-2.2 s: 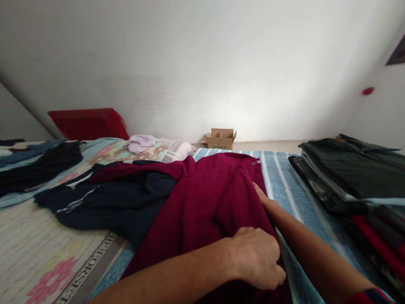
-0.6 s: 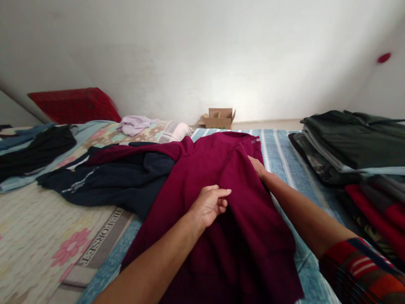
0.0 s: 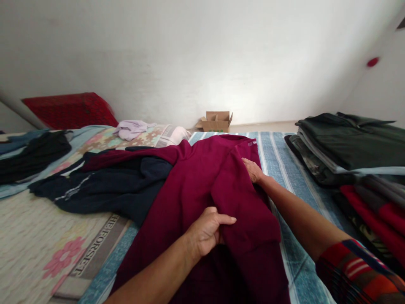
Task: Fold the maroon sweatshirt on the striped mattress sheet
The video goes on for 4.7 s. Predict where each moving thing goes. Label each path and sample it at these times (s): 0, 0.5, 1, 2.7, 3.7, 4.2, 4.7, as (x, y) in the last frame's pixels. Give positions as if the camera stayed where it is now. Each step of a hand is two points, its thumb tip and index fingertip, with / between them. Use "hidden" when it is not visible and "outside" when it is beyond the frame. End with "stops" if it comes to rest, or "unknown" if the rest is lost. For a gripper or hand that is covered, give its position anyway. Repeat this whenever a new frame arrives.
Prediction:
maroon sweatshirt: (212, 201) (210, 201) (212, 199) (208, 199) (209, 203) (213, 211) (214, 209)
left hand: (236, 221)/(227, 211) (235, 242)/(232, 225) (215, 232)/(210, 220) (256, 212)/(241, 188) (257, 212)/(243, 187) (252, 210)/(241, 186) (244, 220)/(233, 195)

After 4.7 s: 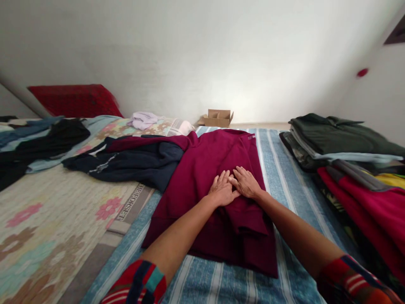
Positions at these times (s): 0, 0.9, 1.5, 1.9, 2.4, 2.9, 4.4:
maroon sweatshirt: (218, 184) (215, 187) (215, 189) (215, 190) (211, 194) (213, 192) (209, 188)
left hand: (243, 190)/(234, 174) (248, 215)/(237, 197) (163, 225)/(153, 217) (156, 231)/(155, 233) (155, 230)/(155, 237) (152, 230)/(151, 234) (146, 217)/(150, 210)

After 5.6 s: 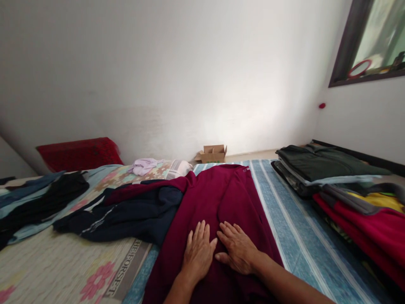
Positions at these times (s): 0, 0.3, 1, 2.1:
right hand: (215, 257)/(216, 233) (215, 257)/(215, 232) (215, 256)/(216, 234) (221, 268)/(221, 242)

